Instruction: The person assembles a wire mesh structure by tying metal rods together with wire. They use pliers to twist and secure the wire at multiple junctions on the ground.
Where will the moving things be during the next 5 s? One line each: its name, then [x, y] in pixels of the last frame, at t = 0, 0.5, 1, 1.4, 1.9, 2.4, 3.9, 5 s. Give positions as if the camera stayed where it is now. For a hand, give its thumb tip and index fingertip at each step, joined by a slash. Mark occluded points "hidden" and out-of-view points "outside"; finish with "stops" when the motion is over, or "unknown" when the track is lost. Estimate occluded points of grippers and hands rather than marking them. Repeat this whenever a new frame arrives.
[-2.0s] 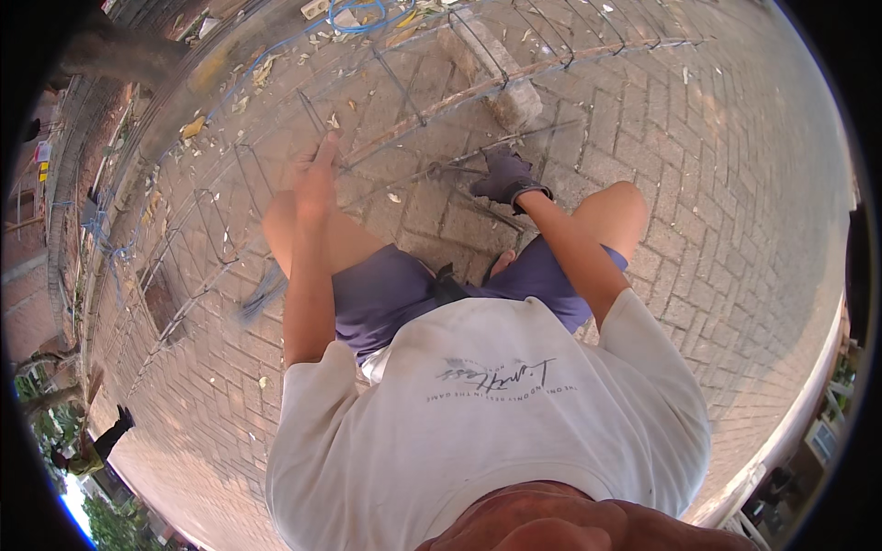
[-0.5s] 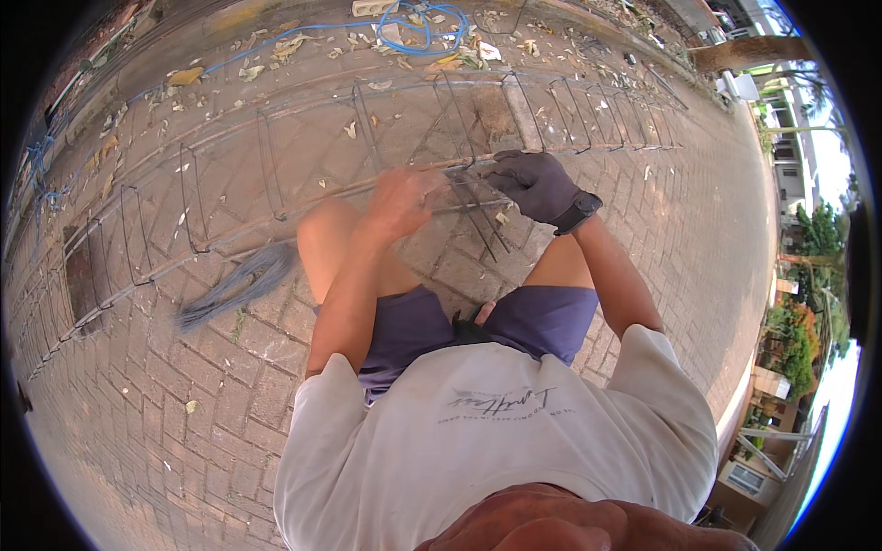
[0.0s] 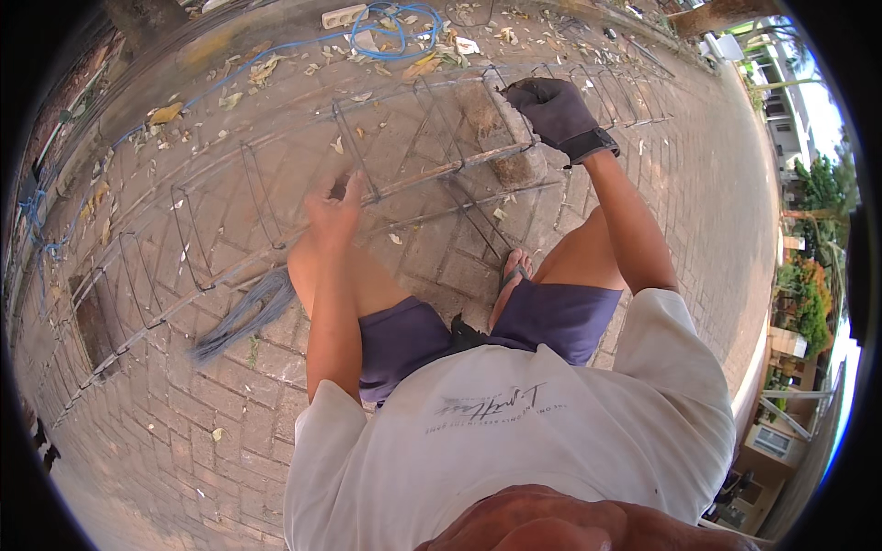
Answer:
short length of tie wire: [444, 162] [447, 147] [473, 119] [474, 112] [399, 95] [404, 86] [413, 99] [426, 81]
left hand: [357, 174]/[352, 170] [425, 149]/[419, 144] [446, 104]/[449, 107] [406, 88]/[398, 94] [375, 84]/[361, 91] [407, 79]/[401, 77] [411, 96]/[414, 100] [421, 85]/[417, 74]
right hand: [511, 98]/[512, 97] [471, 144]/[466, 153] [493, 128]/[491, 133] [479, 116]/[477, 124] [424, 102]/[417, 106] [407, 103]/[409, 107] [419, 97]/[424, 102] [441, 75]/[437, 73]

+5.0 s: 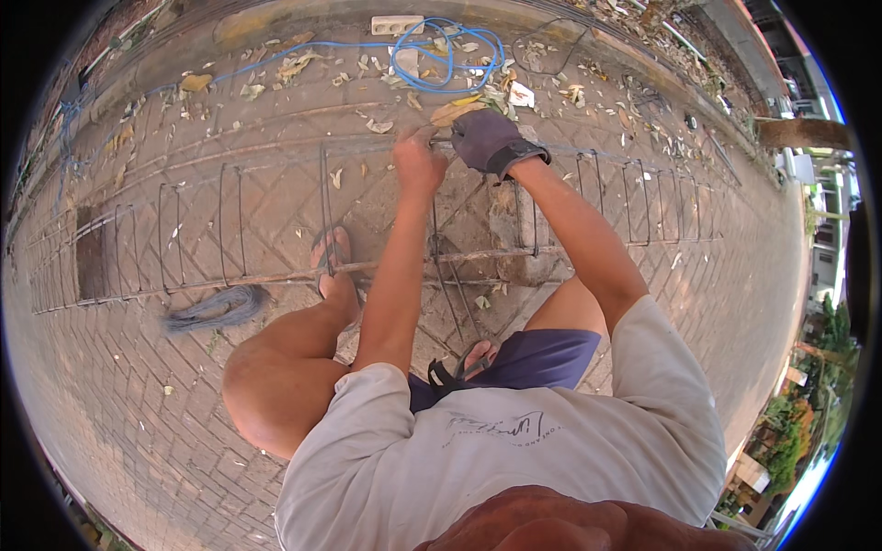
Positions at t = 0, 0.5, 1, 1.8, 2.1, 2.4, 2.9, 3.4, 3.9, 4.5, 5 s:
long steel tying pliers: [451, 285] [451, 285] [451, 285] [458, 284] [498, 321] [499, 153] [463, 116] [468, 120] [481, 128] [498, 150] [492, 152]
short length of tie wire: [441, 139] [422, 107] [425, 123] [412, 141] [412, 138] [412, 139] [405, 136] [404, 139] [401, 138] [403, 134] [402, 130]
left hand: [434, 143]/[434, 128] [425, 136]/[407, 103] [426, 129]/[413, 97] [405, 158]/[409, 131] [406, 147]/[416, 138] [410, 142]/[427, 135] [409, 140]/[425, 135] [413, 142]/[431, 134] [410, 142]/[431, 132] [412, 142]/[433, 133] [410, 142]/[437, 125]
right hand: [459, 139]/[457, 132] [440, 101]/[443, 102] [488, 124]/[500, 120] [446, 309]/[454, 297] [506, 337]/[501, 337] [560, 176]/[516, 143] [506, 91]/[473, 76] [521, 95]/[482, 88] [513, 131]/[526, 124] [525, 183]/[540, 176] [526, 159]/[567, 187]

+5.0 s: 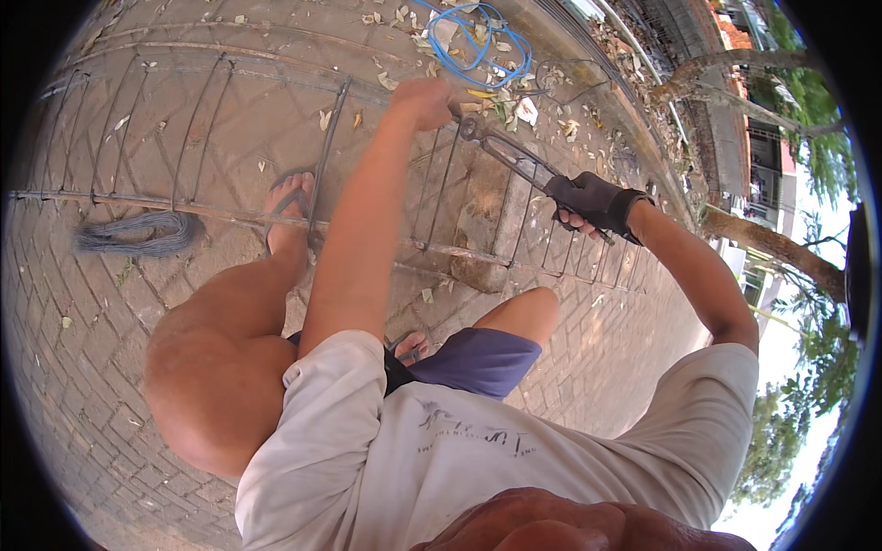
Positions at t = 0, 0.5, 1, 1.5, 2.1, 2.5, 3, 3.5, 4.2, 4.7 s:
long steel tying pliers: [518, 161] [530, 161] [525, 135] [527, 144] [522, 142] [524, 149] [525, 156] [541, 176] [535, 132] [537, 131]
short length of tie wire: [466, 106] [492, 107] [550, 103] [550, 103] [550, 103] [550, 103] [550, 103] [529, 114] [409, 41] [397, 45]
left hand: [429, 113]/[460, 108] [456, 142]/[489, 107] [566, 146]/[567, 142] [563, 163]/[570, 156] [573, 169]/[579, 159] [570, 176]/[572, 164] [579, 190]/[582, 185] [484, 117]/[490, 104] [412, 52]/[420, 58] [412, 58]/[417, 66]
right hand: [548, 181]/[572, 220] [558, 204]/[574, 198] [607, 142]/[619, 122] [598, 172]/[613, 158] [599, 187]/[608, 177] [581, 199]/[595, 208] [570, 206]/[582, 218] [560, 212]/[567, 230] [607, 148]/[590, 111] [605, 139]/[611, 109]

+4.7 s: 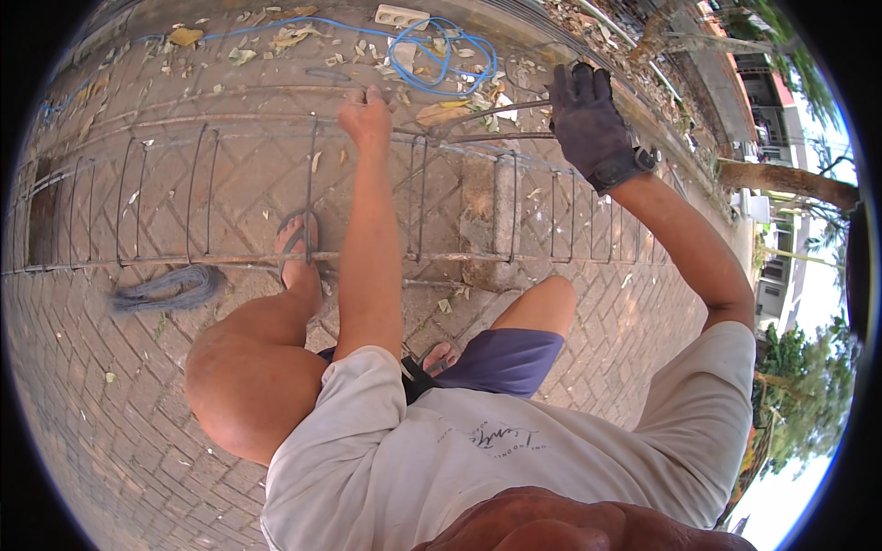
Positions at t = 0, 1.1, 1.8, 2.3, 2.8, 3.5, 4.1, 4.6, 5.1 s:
long steel tying pliers: [491, 124] [496, 159] [556, 207] [492, 205] stops
short length of tie wire: [345, 83] [356, 70] [594, 234] [555, 296] [394, 273] [199, 245] [179, 221] [290, 203] [373, 190]
left hand: [373, 88]/[380, 94] [374, 87]/[387, 88] [520, 207]/[524, 206] [493, 264]/[494, 251] [393, 242]/[402, 239] [276, 209]/[282, 204] [266, 212]/[277, 204] [306, 135]/[314, 138] [328, 110]/[330, 126]
right hand: [565, 112]/[562, 81] [546, 188]/[558, 198] [581, 198]/[581, 177] [539, 166]/[526, 163] [501, 209]/[518, 172] [343, 273]/[355, 256] [334, 293]/[346, 272] [358, 202]/[362, 215] [361, 221]/[365, 219]

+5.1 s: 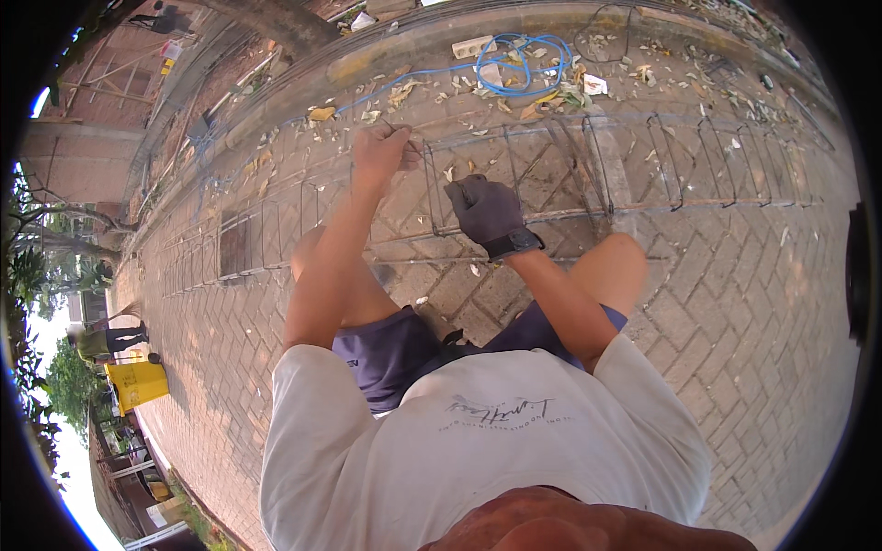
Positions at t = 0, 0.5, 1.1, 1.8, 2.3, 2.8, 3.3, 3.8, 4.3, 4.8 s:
short length of tie wire: [431, 161] [450, 169] [445, 153] [440, 139] [440, 137] [451, 142] [447, 149] [445, 153] [439, 145] [434, 132]
left hand: [404, 128]/[412, 137] [439, 145]/[442, 153] [416, 128]/[409, 125] [436, 122]/[430, 125] [443, 126]/[442, 125] [460, 137]/[455, 136] [437, 153]/[436, 155] [444, 153]/[451, 152] [442, 154]/[446, 156] [434, 140]/[435, 133]
right hand: [453, 191]/[460, 192] [469, 193]/[470, 203] [478, 179]/[485, 183] [441, 153]/[445, 159] [440, 153]/[444, 156] [443, 151]/[449, 154] [448, 160]/[451, 160] [445, 156]/[452, 158] [445, 139]/[451, 138] [447, 130]/[450, 130]

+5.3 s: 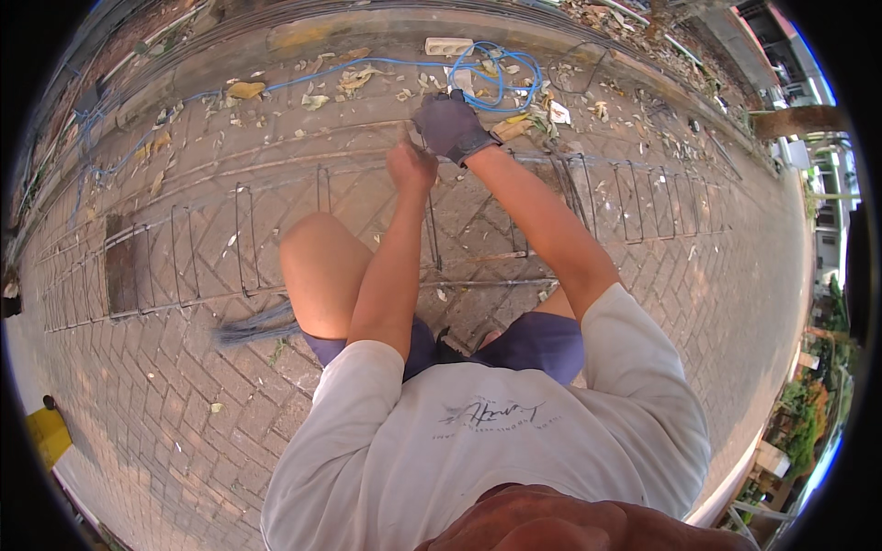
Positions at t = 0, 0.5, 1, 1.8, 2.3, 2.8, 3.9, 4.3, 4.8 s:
long steel tying pliers: [571, 191] [571, 191] [568, 192] [478, 132] [432, 126] [431, 132] [461, 138] [476, 137] [462, 150]
short length of tie wire: [415, 128] [416, 135] [417, 139] [437, 142] [432, 144] [431, 149] [434, 150] stops
left hand: [426, 152]/[408, 133] [417, 150]/[405, 116] [420, 155]/[420, 132] [408, 166]/[434, 148] [405, 156]/[433, 149] [409, 154]/[433, 152] [410, 155]/[422, 153] [410, 153]/[420, 150] [415, 150]/[422, 150]
right hand: [427, 125]/[426, 123] [442, 157]/[459, 132] [567, 225]/[585, 214] [559, 127]/[524, 100] [491, 83]/[461, 75] [478, 86]/[463, 78] [525, 118]/[534, 95] [528, 130]/[557, 120] [535, 178]/[547, 172]

